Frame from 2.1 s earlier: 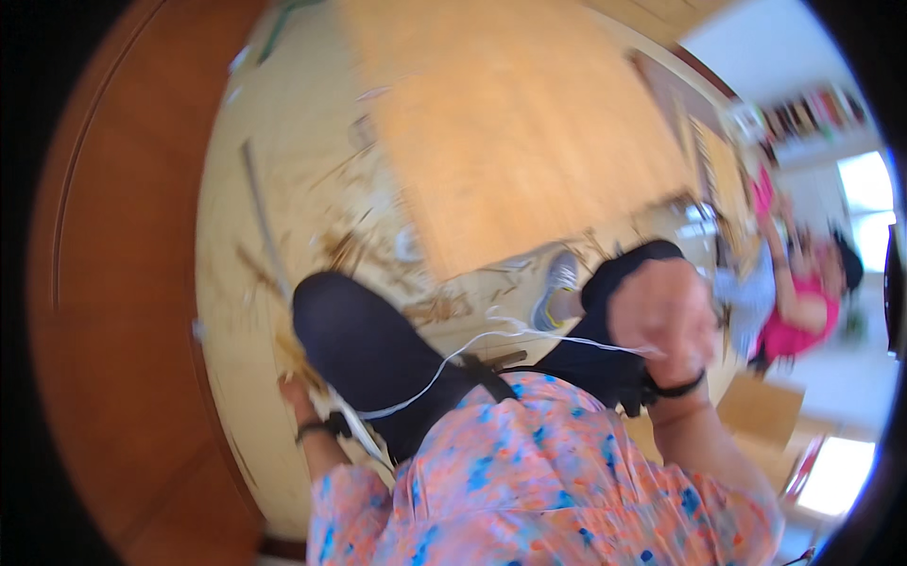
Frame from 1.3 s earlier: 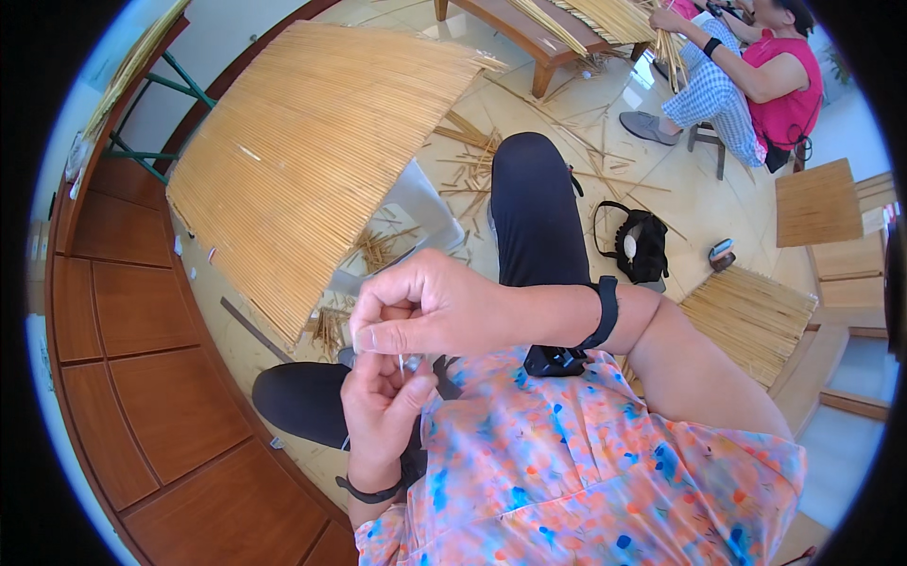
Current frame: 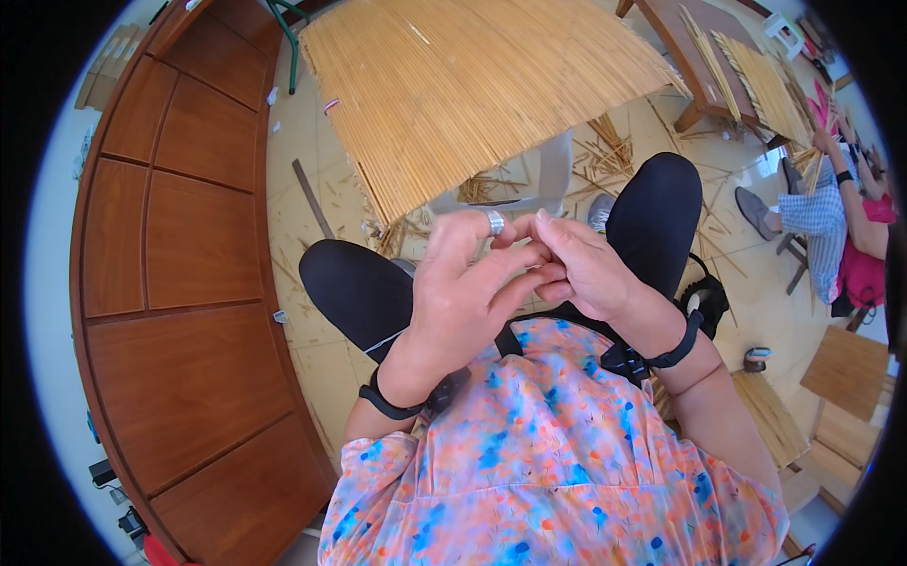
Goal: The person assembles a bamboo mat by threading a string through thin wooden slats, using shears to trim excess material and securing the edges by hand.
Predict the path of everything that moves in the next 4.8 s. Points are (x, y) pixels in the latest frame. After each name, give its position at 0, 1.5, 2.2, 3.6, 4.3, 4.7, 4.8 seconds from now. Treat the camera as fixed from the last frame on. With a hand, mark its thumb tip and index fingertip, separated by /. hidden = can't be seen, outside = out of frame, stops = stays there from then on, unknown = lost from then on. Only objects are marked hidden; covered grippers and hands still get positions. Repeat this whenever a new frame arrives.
white string: (385, 341) (526, 258) (529, 245) (354, 330) (368, 328) (377, 326) (366, 334)
metal needle: hidden (552, 247) hidden hidden (176, 329) hidden hidden
left hand: (525, 274)/(531, 244) (480, 277)/(487, 276) (241, 316)/(244, 317) (180, 396)/(186, 391) (176, 336)/(180, 325) (271, 254)/(276, 241) (304, 235)/(311, 225)
right hand: (541, 208)/(503, 243) (582, 210)/(573, 213) (836, 187)/(831, 189) (700, 150)/(694, 146) (645, 127)/(638, 129) (676, 112)/(663, 116) (645, 128)/(630, 137)

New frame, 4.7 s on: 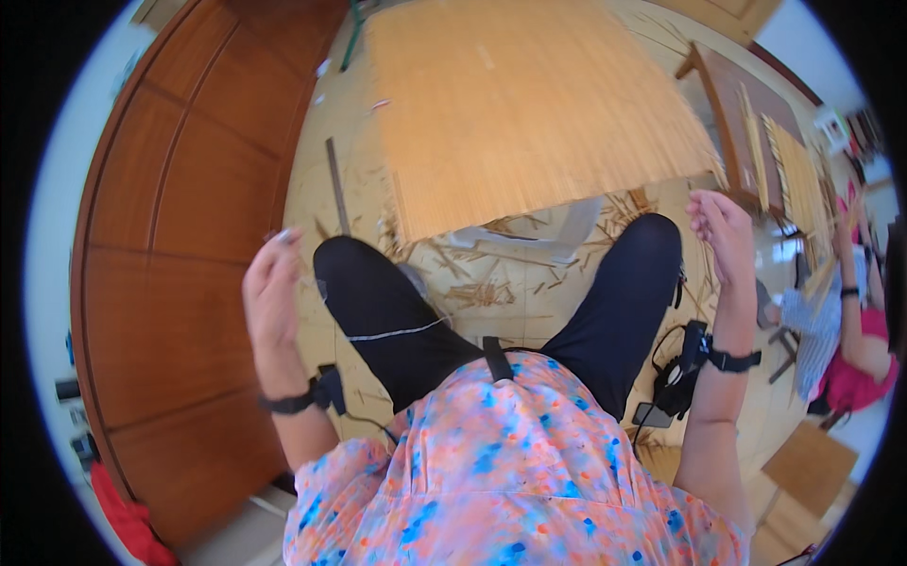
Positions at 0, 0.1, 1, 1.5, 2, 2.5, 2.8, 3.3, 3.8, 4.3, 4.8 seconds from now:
large bamboo mat: (524, 110) (524, 110) (529, 106) (524, 143) (536, 150) (521, 159) (525, 164) (542, 164) stops
white string: (376, 335) (364, 341) (340, 306) (350, 319) (354, 318) (363, 321) stops
metal needle: hidden hidden hidden (452, 234) (474, 268) (495, 300) (492, 299) (493, 308) stops
left hand: (290, 245)/(297, 233) (326, 234)/(335, 226) (453, 214)/(454, 223) (460, 243)/(463, 251) (454, 297)/(459, 304) (472, 324)/(485, 306) (470, 322)/(482, 308) (475, 322)/(485, 310) (477, 322)/(485, 312) stops
right hand: (705, 199)/(692, 199) (671, 212)/(655, 216) (582, 199)/(571, 199) (567, 234)/(553, 242) (508, 285)/(506, 297) (522, 296)/(515, 303) (526, 290)/(515, 304) (524, 281)/(522, 302) stops

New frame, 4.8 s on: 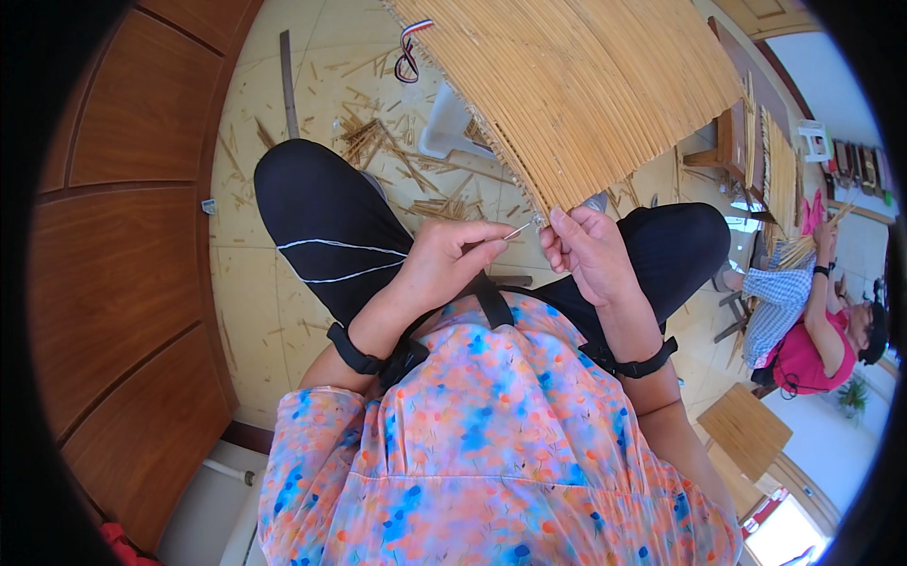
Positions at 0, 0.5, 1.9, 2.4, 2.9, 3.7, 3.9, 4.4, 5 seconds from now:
large bamboo mat: (574, 78) (576, 75) (573, 75) (572, 73) (561, 57) (568, 67) (570, 59) (577, 48) (567, 61)
white string: (335, 245) (340, 248) (349, 248) (351, 245) (350, 249) (339, 252) (350, 254) (568, 260) (256, 226)
left hand: (497, 247)/(505, 235) (503, 234)/(508, 227) (516, 222)/(519, 217) (519, 219)/(518, 216) (515, 221)/(511, 221) (505, 223)/(507, 206) (532, 225)/(538, 211) (592, 201)/(599, 195) unknown
right hand: (556, 209)/(550, 231) (553, 209)/(542, 233) (551, 205)/(537, 224) (548, 206)/(532, 225) (542, 210)/(527, 225) (535, 205)/(518, 220) (533, 204)/(519, 223) stops

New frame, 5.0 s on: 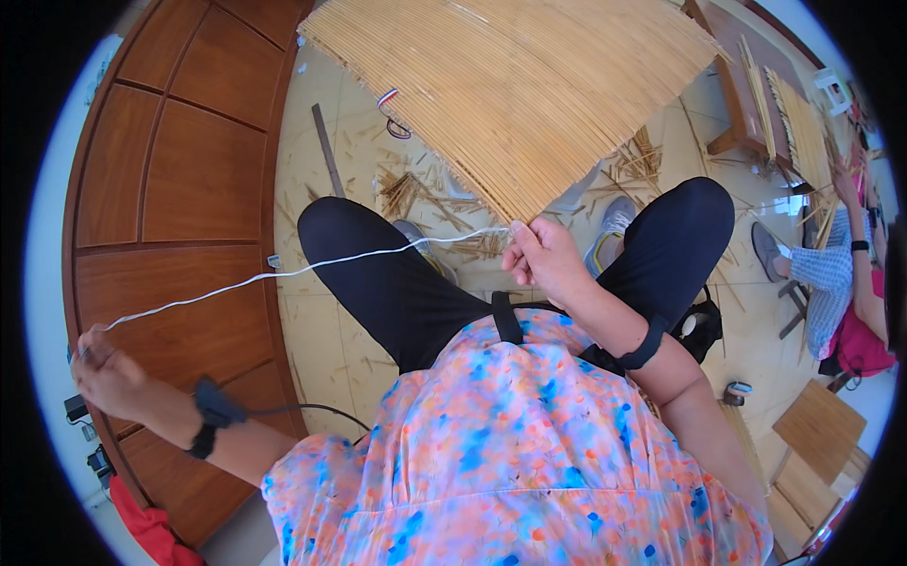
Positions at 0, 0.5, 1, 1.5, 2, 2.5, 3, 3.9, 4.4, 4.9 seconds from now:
white string: (305, 269) (495, 233) (485, 232) (284, 190) (299, 183) (340, 211) (347, 208) (349, 199) stops
metal needle: hidden hidden (490, 230) (318, 181) (144, 153) (320, 177) (499, 226) (493, 228) (457, 216) (405, 200)
left hand: (79, 351)/(79, 342) (496, 242)/(481, 207) (463, 235)/(471, 234) (111, 191)/(109, 179) (148, 181)/(144, 156) (434, 252)/(437, 247) (486, 244)/(476, 238) (463, 248)/(479, 227) (433, 236)/(440, 221) (389, 225)/(391, 209)
right hand: (514, 224)/(508, 241) (524, 219)/(519, 239) (527, 221)/(523, 240) (528, 222)/(526, 240) (523, 223)/(523, 241) (528, 223)/(530, 227) (523, 232)/(519, 241) (520, 235)/(515, 253) (522, 236)/(516, 247) (549, 231)/(540, 239)

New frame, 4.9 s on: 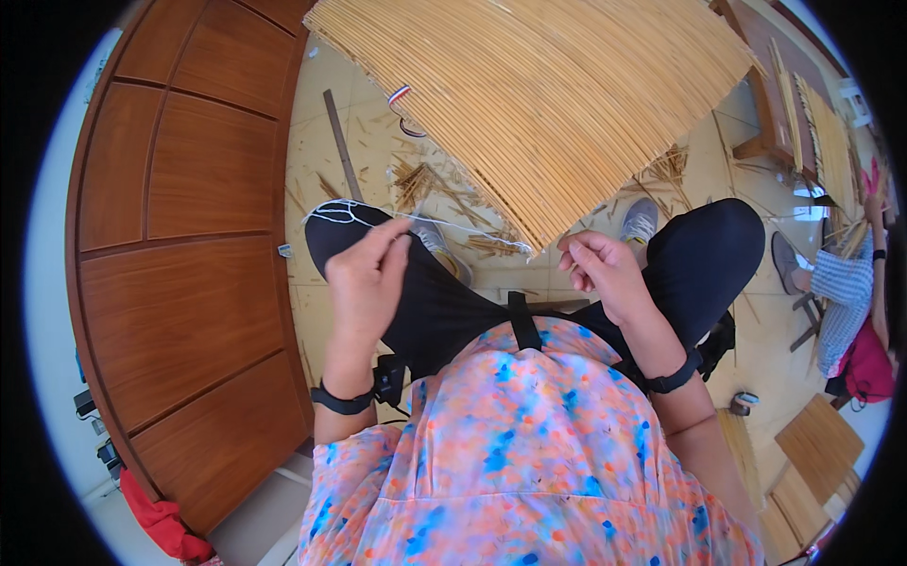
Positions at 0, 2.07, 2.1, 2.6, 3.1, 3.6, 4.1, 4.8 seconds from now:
white string: (354, 209) (339, 230) (338, 230) (329, 231) (312, 249) (321, 241) stops
left hand: (400, 239)/(402, 221) (295, 227)/(293, 224) (295, 226)/(292, 222) (289, 220)/(284, 216) (274, 229)/(265, 230) (283, 219)/(273, 227) (289, 211)/(278, 218) (286, 211)/(276, 217)
right hand: (570, 245)/(560, 252) (749, 142)/(748, 138) (752, 141)/(751, 138) (701, 195)/(701, 192) (674, 188)/(678, 171) (662, 173)/(663, 156) (666, 190)/(664, 183) (660, 183)/(658, 178)

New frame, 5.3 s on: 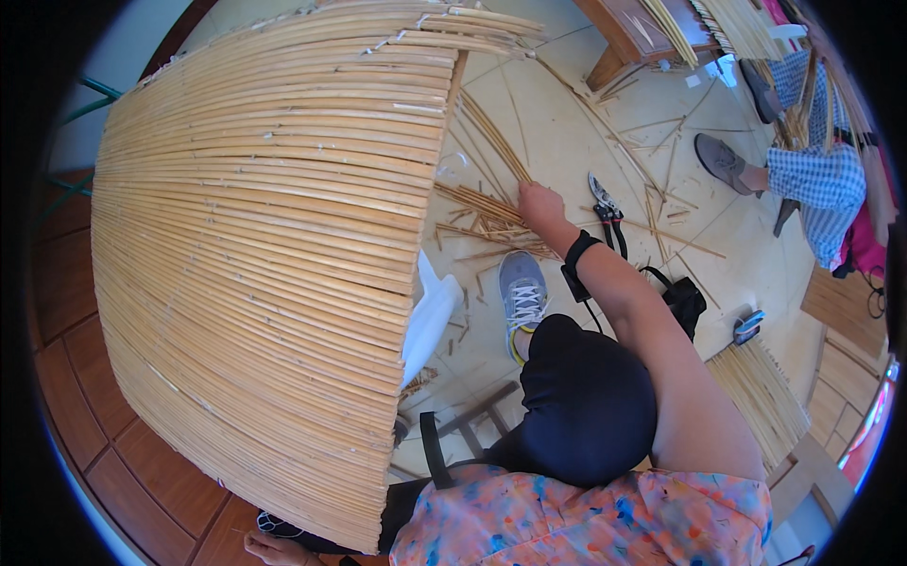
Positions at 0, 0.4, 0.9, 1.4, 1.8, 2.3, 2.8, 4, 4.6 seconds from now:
white string: (278, 525) (277, 526) (276, 527) (274, 524) (275, 522) (278, 510) (279, 509) (259, 488) (260, 493)
thin bamboo slat: (489, 158) (489, 158) (487, 149) (478, 146) (490, 152) (642, 137) (582, 453) hidden hidden
left hand: (248, 533)/(248, 532) (247, 532)/(247, 531) (247, 532)/(246, 531) (247, 533)/(248, 532) (249, 534)/(245, 531) (251, 526)/(250, 522) (257, 521)/(257, 515) (230, 503)/(228, 498) (238, 510)/(241, 506)
right hand: (523, 199)/(526, 195) (516, 201)/(525, 193) (517, 202)/(522, 200) (521, 208)/(521, 202) (528, 191)/(532, 188) (600, 220)/(602, 219) (584, 499)/(599, 496) (602, 393)/(603, 396) (609, 379)/(607, 387)

